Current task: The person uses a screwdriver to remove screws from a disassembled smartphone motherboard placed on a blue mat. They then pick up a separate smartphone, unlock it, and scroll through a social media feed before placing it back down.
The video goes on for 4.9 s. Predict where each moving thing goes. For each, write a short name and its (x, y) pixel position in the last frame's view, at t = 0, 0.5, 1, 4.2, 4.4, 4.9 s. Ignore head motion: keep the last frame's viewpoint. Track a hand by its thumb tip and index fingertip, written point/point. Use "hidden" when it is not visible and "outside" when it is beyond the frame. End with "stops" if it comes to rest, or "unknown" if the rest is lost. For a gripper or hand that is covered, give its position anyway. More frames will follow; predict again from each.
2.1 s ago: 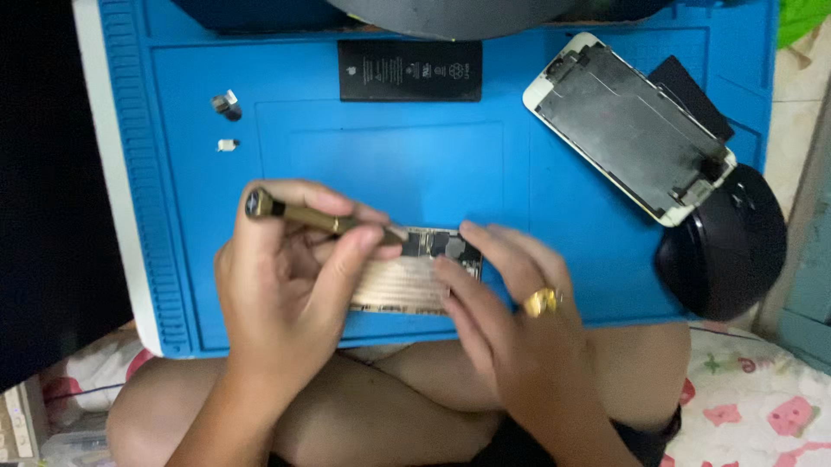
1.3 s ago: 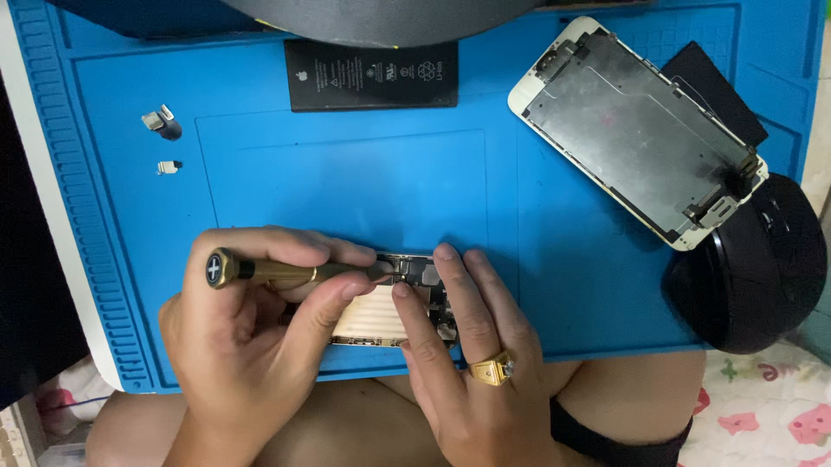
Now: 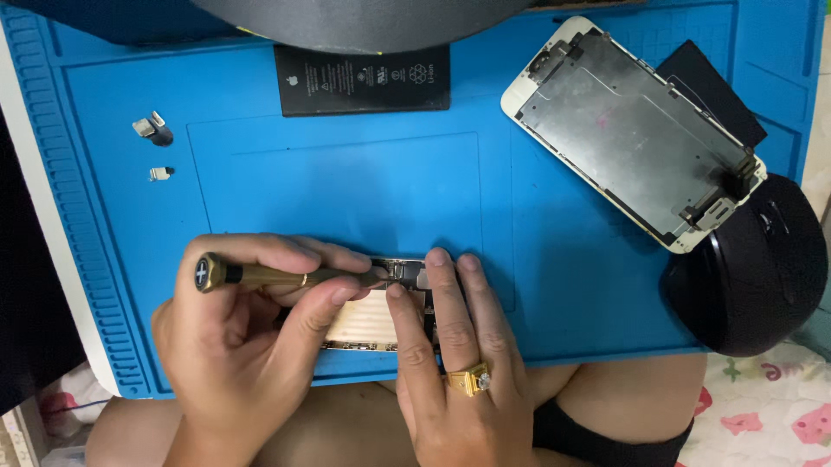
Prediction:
gold precision screwdriver: (293, 278) (291, 273) (293, 266) (113, 122) (128, 130) (125, 128)
open phone chassis with motherboard: (360, 305) (360, 305) (360, 305) (360, 305) (360, 305) (338, 287)
left hand: (349, 288)/(301, 274) (342, 283)/(301, 273) (336, 275)/(301, 270) (146, 126)/(138, 123) (155, 136)/(136, 130) (159, 133)/(125, 134)
right hand: (399, 321)/(390, 295) (409, 334)/(392, 290) (402, 333)/(392, 290) outside outside (316, 352)/(287, 293)

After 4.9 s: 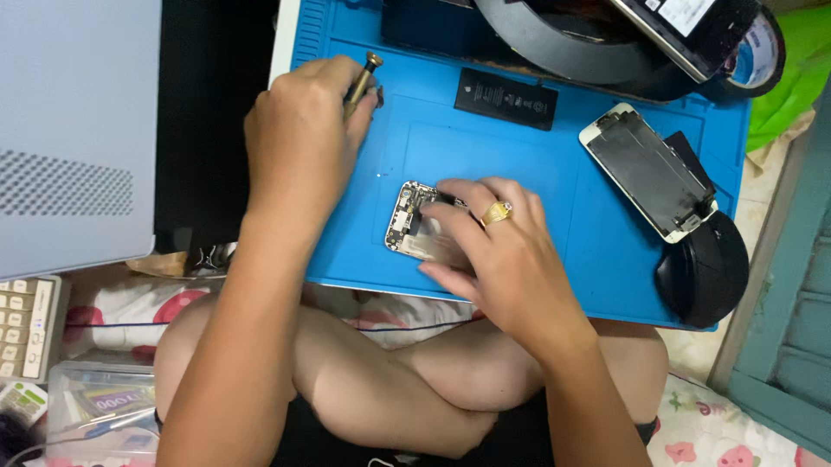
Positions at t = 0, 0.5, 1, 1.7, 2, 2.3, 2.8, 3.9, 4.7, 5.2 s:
gold precision screwdriver: (356, 93) (351, 96) (354, 92) (353, 92) (354, 95) (352, 94) (354, 97) (349, 90) (356, 98) (397, 203)
open phone chassis with motherboard: (452, 230) (476, 231) stops
small camera module with flex cable: (378, 95) (378, 95) (378, 95) (378, 95) (378, 95) (378, 95) (378, 95) (378, 95) (386, 99) (401, 139)
left hand: (372, 103)/(354, 97) (377, 107)/(355, 89) (377, 105)/(359, 87) (376, 103)/(357, 89) (376, 103)/(358, 89) (375, 104)/(356, 90) (377, 102)/(358, 88) (376, 99)/(360, 87) (382, 111)/(373, 98) (416, 216)/(402, 210)
right hand: (424, 272)/(430, 219) (449, 262)/(432, 243) (471, 249)/(437, 240) (433, 238)/(447, 230) (431, 242)/(442, 232) (431, 244)/(428, 243) (424, 258)/(431, 245) (425, 260)/(433, 248) (432, 250)/(450, 220) (423, 264)/(447, 213)

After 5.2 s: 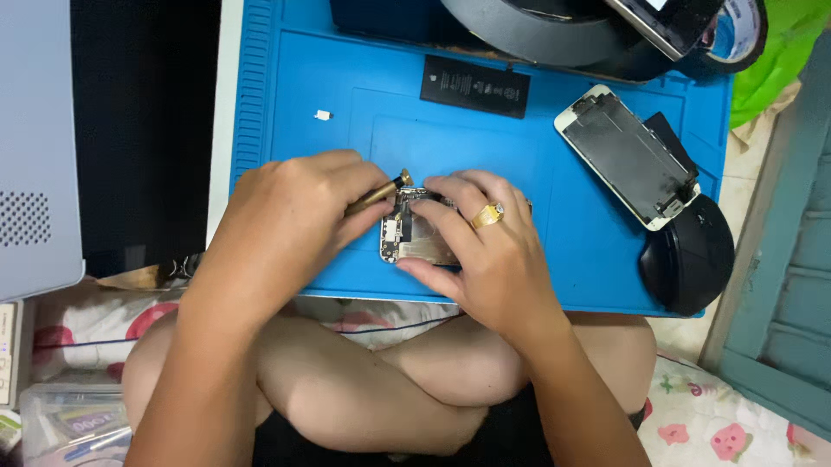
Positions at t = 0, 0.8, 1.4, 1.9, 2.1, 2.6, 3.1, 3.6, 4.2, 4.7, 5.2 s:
gold precision screwdriver: (364, 201) (335, 169) (259, 107) (305, 105) (307, 101) (360, 181) (385, 195) (369, 198) (338, 159) (242, 122) (275, 106)
small camera module with flex cable: (363, 132) (393, 198) (392, 199) (391, 200) (391, 200) hidden hidden hidden hidden hidden hidden
small silver metal bracket: (323, 115) (323, 115) (323, 115) (362, 146) (378, 159) (420, 193) (425, 199) (409, 199) (392, 199) stops
left hand: (384, 213)/(368, 208) (365, 167)/(355, 159) (299, 118)/(288, 107) (330, 119)/(307, 118) (327, 119)/(308, 118) (412, 195)/(395, 199) (422, 218)/(418, 197) (378, 221)/(376, 200) (356, 160)/(371, 159) (244, 96)/(301, 124) (303, 101)/(290, 92)
right hand: (394, 264)/(416, 209) (392, 254)/(406, 204) (395, 248)/(395, 204) (385, 283)/(405, 198) (389, 273)/(410, 196) (420, 207)/(421, 218) (434, 206)/(432, 216) (402, 242)/(417, 216) (390, 249)/(395, 216) (388, 250)/(391, 217) (394, 254)/(388, 216)

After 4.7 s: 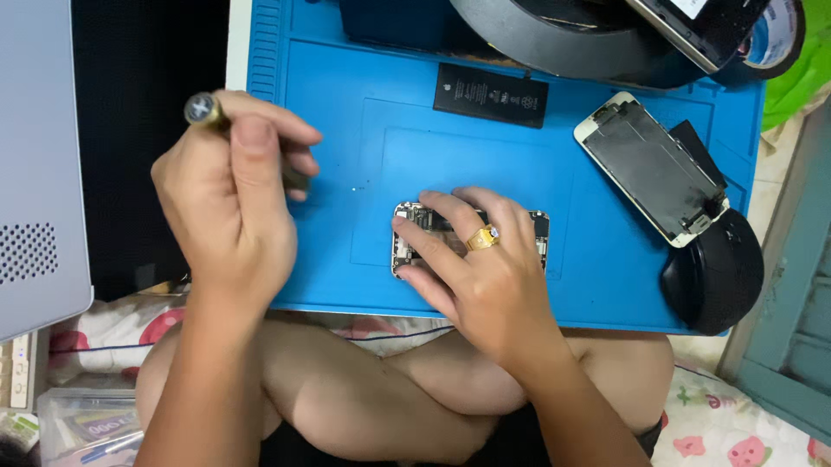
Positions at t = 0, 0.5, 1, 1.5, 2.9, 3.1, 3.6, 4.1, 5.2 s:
gold precision screwdriver: (247, 147) (282, 125) (284, 127) (297, 128) (376, 176) (374, 176) (376, 176) (347, 169) (381, 184)
left hand: (247, 123)/(308, 143) (310, 118)/(297, 109) (309, 119)/(299, 110) (320, 120)/(312, 110) (392, 174)/(394, 158) (391, 174)/(394, 158) (393, 175)/(395, 159) (378, 173)/(365, 138) (413, 202)/(391, 156)
right hand: (398, 265)/(401, 233) (403, 270)/(397, 232) (407, 269)/(396, 231) (407, 269)/(394, 233) (433, 229)/(447, 232) (436, 228)/(448, 238) (434, 229)/(449, 240) (411, 255)/(428, 235) (397, 261)/(405, 238)

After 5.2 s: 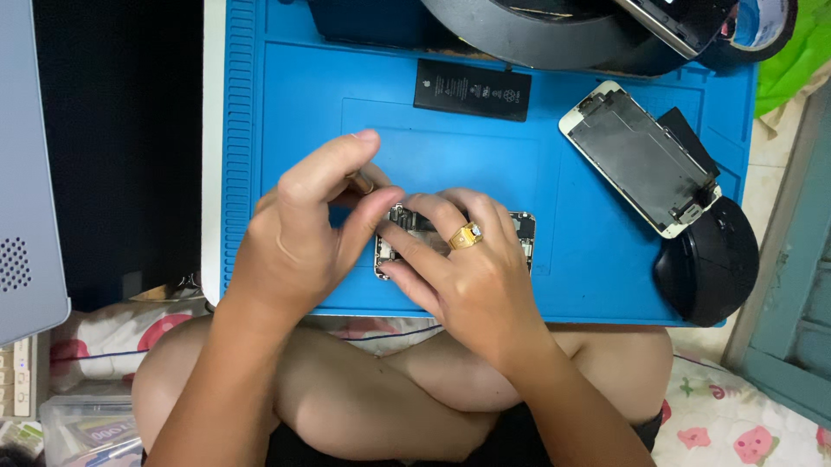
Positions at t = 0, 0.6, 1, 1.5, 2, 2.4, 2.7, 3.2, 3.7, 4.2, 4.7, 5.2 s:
gold precision screwdriver: (357, 182) hidden hidden hidden (367, 184) (295, 133) (296, 134) (299, 138) (355, 169) (354, 170) (357, 172) (365, 176)
left hand: (393, 199)/(363, 152) (402, 203)/(401, 178) (398, 203)/(399, 178) (393, 197)/(397, 177) (384, 198)/(385, 154) (304, 136)/(252, 64) (304, 136)/(260, 65) (309, 135)/(243, 55) (369, 172)/(310, 93) (371, 174)/(314, 97) (371, 177)/(316, 100) (380, 181)/(327, 107)
right hand: (381, 259)/(388, 236) (385, 254)/(388, 237) (387, 253)/(390, 237) (388, 253)/(388, 236) (387, 253)/(386, 234) (379, 263)/(383, 229) (379, 263)/(386, 230) (402, 243)/(406, 214) (414, 230)/(426, 227) (417, 228)/(429, 240) (416, 229)/(428, 239) (403, 237)/(429, 230)

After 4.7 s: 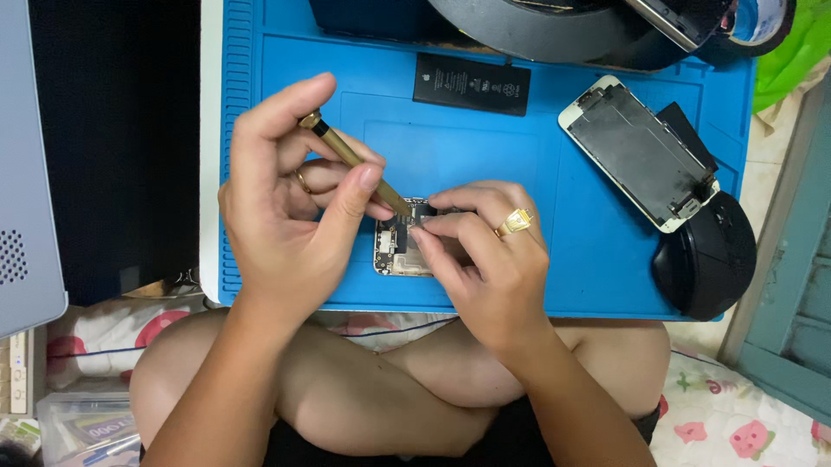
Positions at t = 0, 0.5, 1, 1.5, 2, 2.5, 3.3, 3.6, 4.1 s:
gold precision screwdriver: (358, 166) (366, 170) (355, 181) (362, 190) hidden hidden hidden hidden hidden
left hand: (373, 171)/(317, 93) (382, 175)/(329, 99) (373, 196)/(338, 156) (386, 199)/(358, 170) (396, 212)/(394, 203) (402, 218)/(390, 208) (402, 223)/(384, 215) stops
right hand: (418, 224)/(429, 234) (405, 232)/(430, 225) (367, 280)/(395, 217) stops

